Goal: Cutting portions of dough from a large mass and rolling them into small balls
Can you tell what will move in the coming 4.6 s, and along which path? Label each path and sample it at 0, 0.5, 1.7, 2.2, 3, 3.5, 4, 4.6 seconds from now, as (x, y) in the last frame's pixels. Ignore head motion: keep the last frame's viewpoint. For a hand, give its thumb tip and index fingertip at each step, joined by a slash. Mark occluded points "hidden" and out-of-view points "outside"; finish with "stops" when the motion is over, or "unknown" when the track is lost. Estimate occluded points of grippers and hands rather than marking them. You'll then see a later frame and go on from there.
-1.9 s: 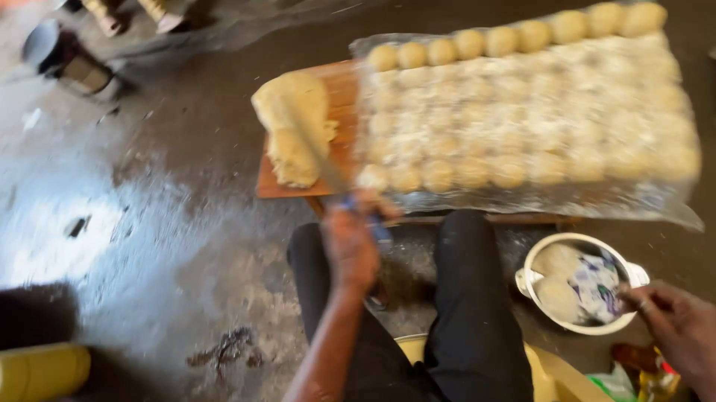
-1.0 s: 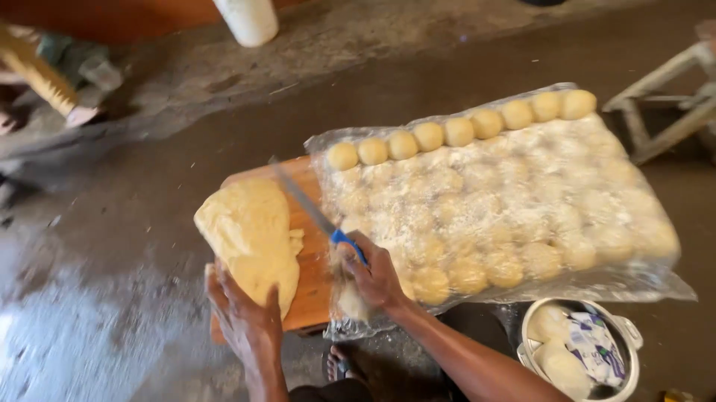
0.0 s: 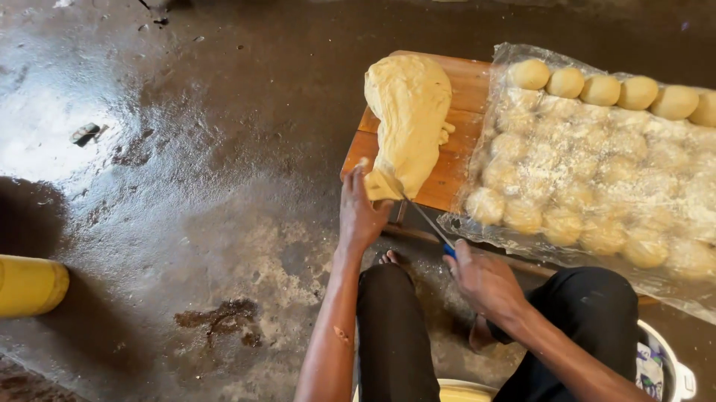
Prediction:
blue-handled knife: (431, 223) (383, 179) (463, 138) stops
small dough ball: (380, 185) (369, 197) (491, 117) (523, 126) (500, 113) (523, 121) (526, 117) (507, 109)
left hand: (381, 202)/(366, 170) (383, 203)/(372, 190) (492, 125)/(494, 107) (548, 131)/(536, 114) (514, 118)/(516, 104) (535, 127)/(530, 109) (530, 119)/(534, 97) (508, 116)/(513, 88)
right hand: (447, 264)/(455, 249) (392, 210)/(403, 199) (510, 129)/(513, 108) (514, 133)/(524, 120) (519, 129)/(517, 114) (522, 133)/(536, 122) (517, 128)/(533, 120) (507, 120)/(519, 109)

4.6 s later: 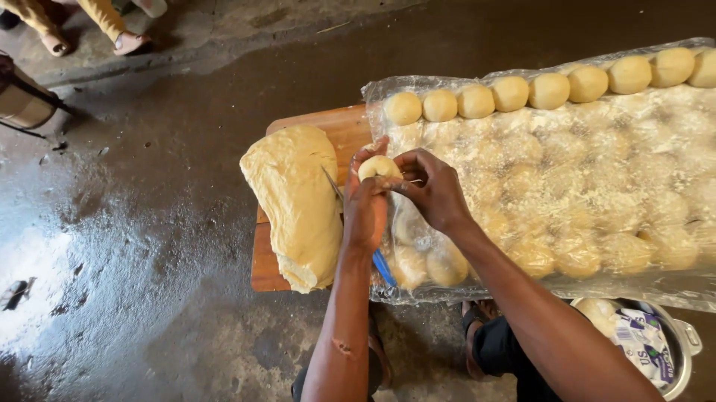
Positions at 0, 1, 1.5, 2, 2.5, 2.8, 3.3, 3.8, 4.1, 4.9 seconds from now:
small dough ball: (379, 170) (380, 172) (390, 171) (382, 171) (394, 173) (390, 167) (406, 151) (403, 169) (408, 139) (405, 135)
left hand: (382, 178)/(375, 149) (389, 173)/(377, 144) (392, 179)/(384, 148) (388, 175)/(382, 155) (397, 169)/(393, 143) (400, 170)/(390, 147) (392, 151)/(391, 133) (398, 161)/(395, 144) (379, 153)/(367, 139) (416, 163)/(398, 146)
right hand: (383, 182)/(395, 161) (395, 178)/(398, 158) (396, 181)/(406, 163) (392, 180)/(401, 161) (409, 183)/(412, 164) (400, 177)/(410, 157) (413, 163)/(430, 145) (400, 185)/(414, 151) (407, 156)/(421, 131) (409, 142)/(420, 130)

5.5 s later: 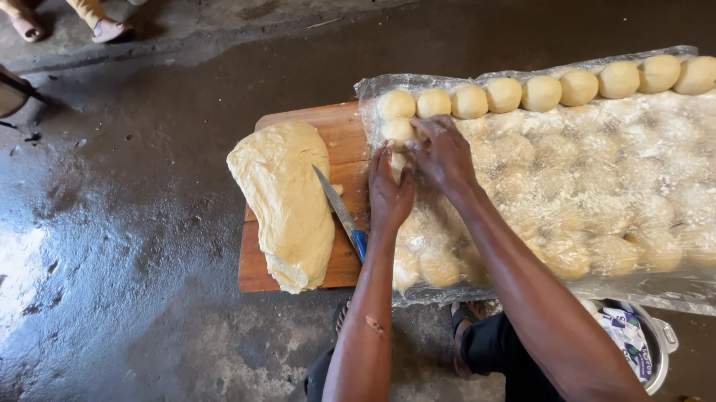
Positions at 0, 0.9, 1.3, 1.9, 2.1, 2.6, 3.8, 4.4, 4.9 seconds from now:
blue-handled knife: (345, 218) (309, 223) (284, 256) (336, 301) (312, 302) (306, 348) (342, 218) stops
small dough ball: hidden hidden hidden (295, 272) (283, 279) (230, 301) (353, 184) (373, 177) (398, 172)
left hand: (409, 166)/(393, 147) (299, 240)/(264, 230) (297, 272)/(281, 266) (312, 290)/(270, 258) (296, 286)/(273, 271) (241, 307)/(219, 296) (359, 196)/(353, 161) (389, 177)/(371, 154) (407, 177)/(390, 157)
right hand: (409, 148)/(413, 126) (327, 246)/(325, 224) (313, 282)/(318, 265) (364, 336)/(380, 328) (330, 325)/(345, 317) (335, 374)/(353, 359) (373, 200)/(372, 191) (393, 193)/(389, 172) (400, 176)/(411, 157)

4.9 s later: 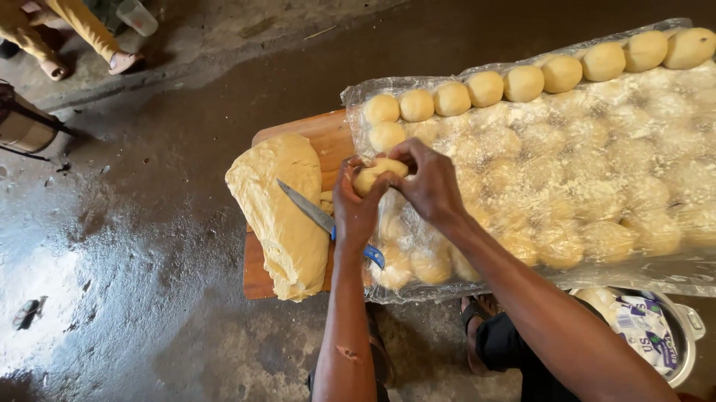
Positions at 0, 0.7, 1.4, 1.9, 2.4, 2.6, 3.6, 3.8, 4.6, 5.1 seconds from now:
small dough ball: (379, 173) (366, 170) (353, 173) (363, 172) (367, 174) (360, 178) (319, 166) (338, 172) (352, 178) (367, 177)
left hand: (388, 178)/(371, 159) (379, 173)/(362, 160) (363, 176)/(347, 152) (371, 170)/(353, 155) (391, 171)/(376, 160) (378, 175)/(360, 163) (319, 166)/(302, 156) (345, 171)/(338, 153) (364, 176)/(354, 163) (368, 170)/(353, 156)
right hand: (381, 177)/(392, 157) (381, 183)/(382, 164) (373, 179)/(371, 170) (383, 176)/(385, 166) (386, 177)/(390, 164) (382, 180)/(387, 170) (344, 161)/(343, 149) (355, 164)/(350, 154) (374, 182)/(367, 173) (380, 176)/(381, 168)

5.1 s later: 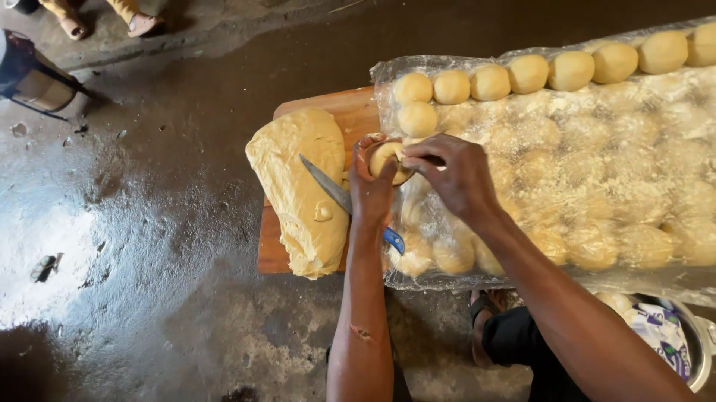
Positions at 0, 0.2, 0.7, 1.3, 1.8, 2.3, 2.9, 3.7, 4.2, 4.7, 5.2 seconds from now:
small dough ball: (390, 160) (394, 150) (374, 151) (295, 151) (358, 158) (398, 152) (397, 149) (383, 157) (389, 155) (457, 115) (454, 115)
left hand: (392, 153)/(377, 137) (400, 156)/(389, 130) (386, 149)/(372, 133) (306, 151)/(281, 140) (359, 162)/(360, 142) (410, 156)/(394, 135) (403, 151)/(388, 130) (348, 138)/(371, 125) (352, 138)/(380, 134) (364, 138)/(372, 128) (361, 136)/(379, 130)
right hand: (406, 160)/(407, 151) (406, 158)/(414, 139) (397, 152)/(399, 149) (318, 219)/(306, 194) (377, 146)/(376, 137) (407, 152)/(414, 133) (412, 163)/(417, 139) (380, 184)/(393, 139) (385, 172)/(398, 133) (454, 120)/(473, 90) (455, 119)/(470, 92)

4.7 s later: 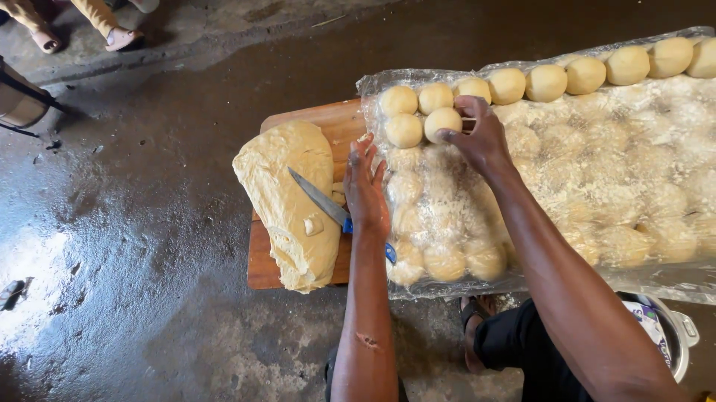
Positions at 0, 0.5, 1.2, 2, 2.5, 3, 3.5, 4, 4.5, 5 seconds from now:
blue-handled knife: (339, 214) (339, 214) (336, 209) (310, 227) (306, 285) (317, 283) (284, 275) (323, 310) (313, 210) (325, 205)
large dough mass: (291, 202) (291, 202) (290, 187) (293, 197) stops
small dough piece: hidden hidden hidden hidden (286, 277) (293, 294) (291, 294) (231, 308) (257, 252) (376, 173)
left hand: (355, 149)/(362, 139) (352, 148)/(369, 141) (307, 206)/(283, 197) (336, 281)/(321, 265) (287, 277)/(274, 274) (301, 311)/(275, 287) (300, 298)/(284, 287) (227, 315)/(208, 306) (281, 274)/(260, 258) (370, 187)/(353, 148)
right hand: (441, 130)/(457, 101) (442, 129)/(455, 103) (353, 249)/(374, 241) (323, 248)/(340, 235) (336, 295)/(350, 305) (347, 310)/(353, 281) (308, 302)/(318, 275) (344, 320)/(347, 300) (324, 236)/(331, 218) (377, 187)/(378, 164)

